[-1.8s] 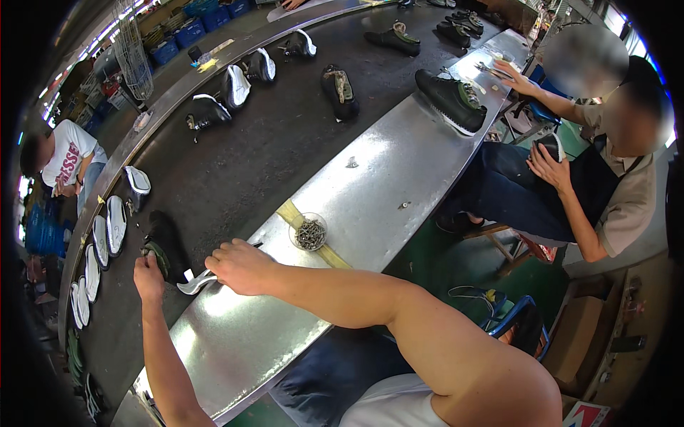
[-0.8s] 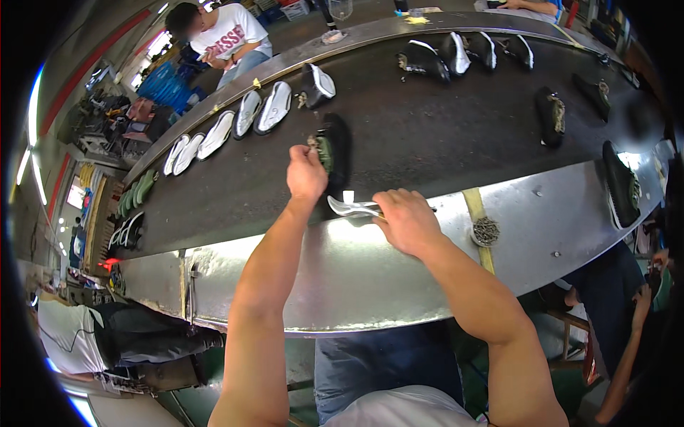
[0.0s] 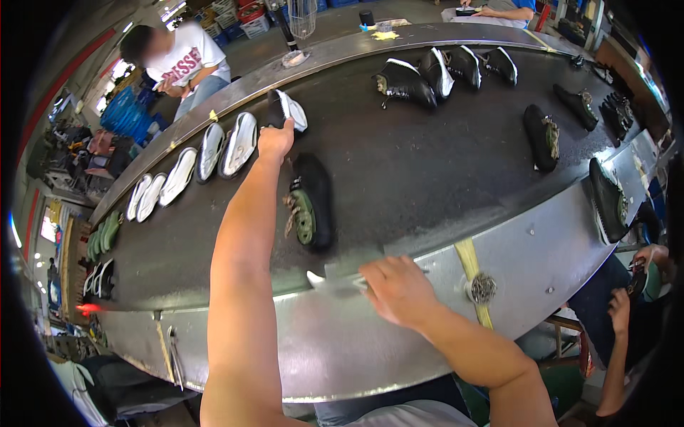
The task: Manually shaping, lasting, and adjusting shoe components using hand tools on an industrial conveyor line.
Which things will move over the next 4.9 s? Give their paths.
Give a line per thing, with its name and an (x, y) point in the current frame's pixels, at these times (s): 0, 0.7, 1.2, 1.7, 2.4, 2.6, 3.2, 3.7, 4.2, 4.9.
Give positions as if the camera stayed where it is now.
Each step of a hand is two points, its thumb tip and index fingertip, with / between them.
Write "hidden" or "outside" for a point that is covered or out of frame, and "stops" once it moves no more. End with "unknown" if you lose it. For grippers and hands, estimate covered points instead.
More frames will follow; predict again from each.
metal lasting pliers: (344, 282) (348, 267) (399, 406) outside (387, 420) (388, 418) outside (393, 419) outside (422, 422)
black shoe on green last: (286, 111) (203, 236) outside outside outside outside outside outside outside outside
left hand: (297, 119)/(274, 133) (179, 282)/(168, 252) outside/(320, 423) outside/(360, 409) (362, 421)/(358, 408) (361, 418)/(356, 405) (364, 418)/(361, 404) (366, 420)/(363, 406) outside/(337, 424) outside
right hand: (372, 289)/(370, 275) (365, 280)/(366, 264) (399, 426)/(395, 410) outside outside/(394, 422) (387, 426)/(390, 418) outside outside/(404, 424) outside outside

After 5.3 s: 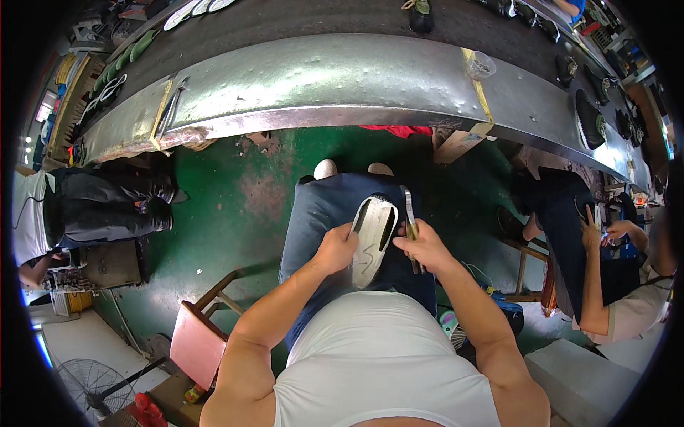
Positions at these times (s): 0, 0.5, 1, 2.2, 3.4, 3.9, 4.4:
metal lasting pliers: (410, 221) (399, 252) (381, 252) (394, 246) (407, 243) (405, 255) (399, 257)
left hand: (358, 237)/(363, 229) (372, 263)/(366, 226) (350, 222)/(358, 223) (369, 267)/(353, 228) (367, 241)/(364, 224) (371, 248)/(364, 250) (374, 248)/(366, 221)
right hand: (394, 239)/(401, 229) (413, 271)/(409, 247) (394, 266)/(396, 254) (400, 253)/(405, 249) (413, 265)/(417, 262) (418, 274)/(419, 262) (408, 268)/(409, 259)

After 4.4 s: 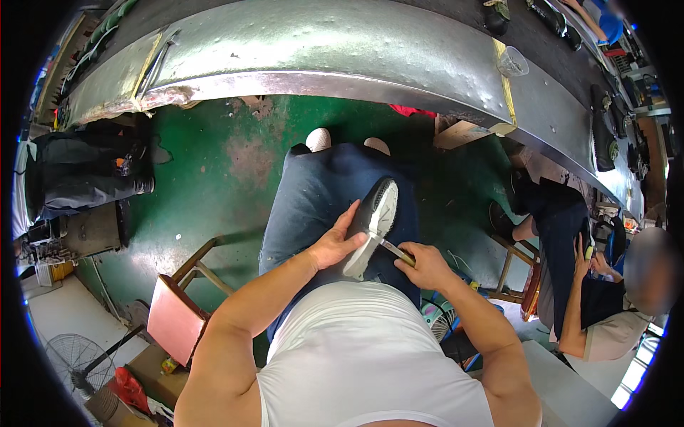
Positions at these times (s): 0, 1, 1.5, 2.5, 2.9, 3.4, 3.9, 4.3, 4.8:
metal lasting pliers: (391, 248) (399, 240) (419, 225) (390, 235) (412, 236) (404, 232) (454, 109) (507, 80) (507, 80)
black shoe on green last: (371, 227) (376, 222) (379, 220) (372, 225) (384, 207) (372, 91) (366, 67) (366, 65) (363, 56)
left hand: (366, 236)/(359, 203) (367, 236)/(375, 206) (371, 232)/(380, 203) (360, 255)/(352, 211) (382, 246)/(355, 199) (335, 80)/(382, 88) (331, 56)/(381, 60) (331, 53)/(377, 55) (331, 42)/(369, 46)
right hand: (399, 261)/(401, 250) (401, 256)/(395, 255) (426, 246)/(415, 243) (393, 250)/(406, 252) (410, 248)/(402, 254) (405, 244)/(402, 252) (454, 135)/(466, 135) (428, 60)/(422, 34) outside/(355, 19)

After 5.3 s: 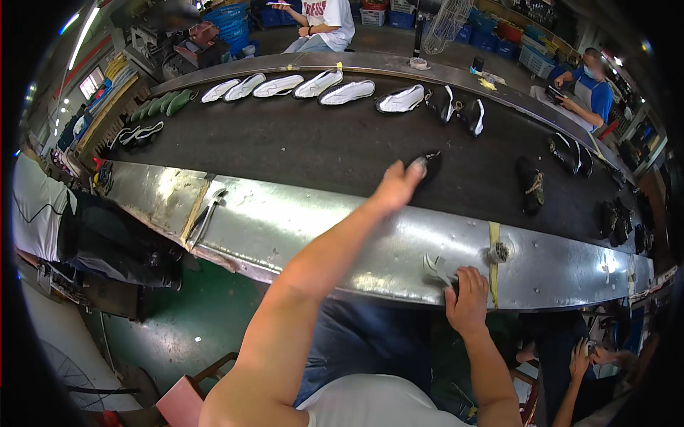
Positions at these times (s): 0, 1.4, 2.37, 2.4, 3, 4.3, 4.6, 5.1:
metal lasting pliers: (441, 274) (437, 282) (403, 352) (400, 353) (365, 370) (388, 355) (399, 351) (385, 379)
black shoe on green last: (423, 171) (445, 173) stops
black shoe on green last: (318, 84) (315, 99) (370, 399) (371, 400) (342, 420) (358, 402) (365, 399) (333, 397)
left hand: (417, 170)/(404, 169) (315, 117)/(307, 122) (360, 379)/(351, 355) (356, 374)/(353, 358) (333, 375)/(335, 381) (370, 337)/(360, 345) (372, 336)/(364, 331) (344, 363)/(344, 336)
right hand: (449, 292)/(461, 273) (440, 287)/(452, 269) (404, 355)/(399, 357) (400, 359)/(397, 361) (358, 396)/(374, 376) (376, 373)/(388, 362) (385, 366)/(396, 363) (382, 396)/(378, 389)

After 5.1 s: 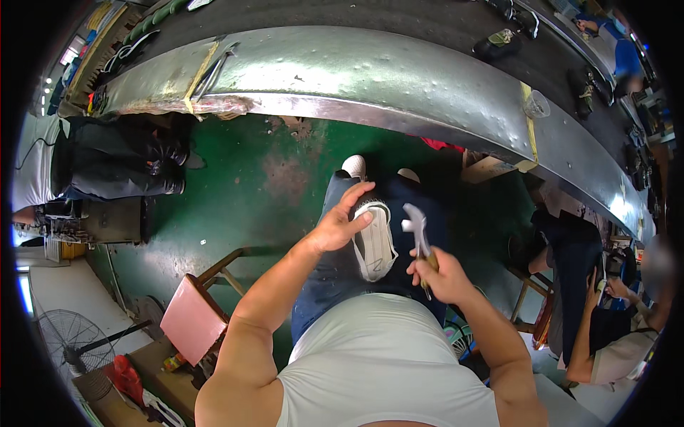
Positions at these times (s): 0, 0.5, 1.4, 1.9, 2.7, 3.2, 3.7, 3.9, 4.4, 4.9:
metal lasting pliers: (421, 237) (404, 236) (407, 222) (411, 208) hidden hidden hidden (427, 292) (427, 292) (419, 285)
black shoe on green last: (373, 239) (381, 244) (387, 240) (385, 245) (404, 257) (398, 263) (394, 254) (400, 252) (395, 235) (397, 211)
left hand: (372, 217)/(371, 183) (377, 213)/(376, 192) (385, 205)/(387, 191) (381, 214)/(385, 196) (414, 283)/(414, 230) (386, 234)/(406, 249) (378, 215)/(400, 232) (384, 212)/(402, 216) (395, 244)/(383, 196) (398, 214)/(378, 163)
right hand: (418, 260)/(412, 254) (399, 250)/(398, 254) (405, 239)/(411, 241) (395, 229)/(408, 220) (420, 238)/(397, 248) (416, 251)/(399, 261) (407, 272)/(415, 243) (397, 278)/(401, 229) (401, 263)/(406, 218) (425, 308)/(434, 283)

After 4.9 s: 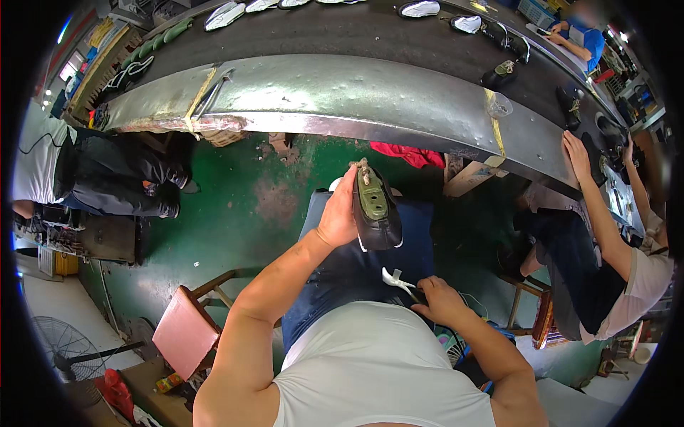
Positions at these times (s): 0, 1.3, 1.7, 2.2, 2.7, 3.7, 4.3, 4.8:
metal lasting pliers: (405, 286) (408, 272) (396, 272) (406, 260) (409, 265) (411, 246) (436, 264) (409, 273)
black shoe on green last: (375, 209) (388, 255) (388, 256) (394, 251) (396, 251) (390, 254) (388, 233) (390, 255)
left hand: (378, 215)/(355, 166) (369, 283)/(380, 248) (362, 250)/(371, 249) (371, 253)/(371, 240) (381, 267)/(383, 238) (376, 273)/(367, 247) (387, 240)/(383, 211) (373, 266)/(375, 255)
right hand: (414, 309)/(421, 285) (418, 292)/(415, 271) (415, 288)/(419, 282) (422, 278)/(421, 259) (432, 276)/(429, 267) (415, 269)/(419, 270) (434, 280)/(428, 281) (420, 294)/(420, 284)

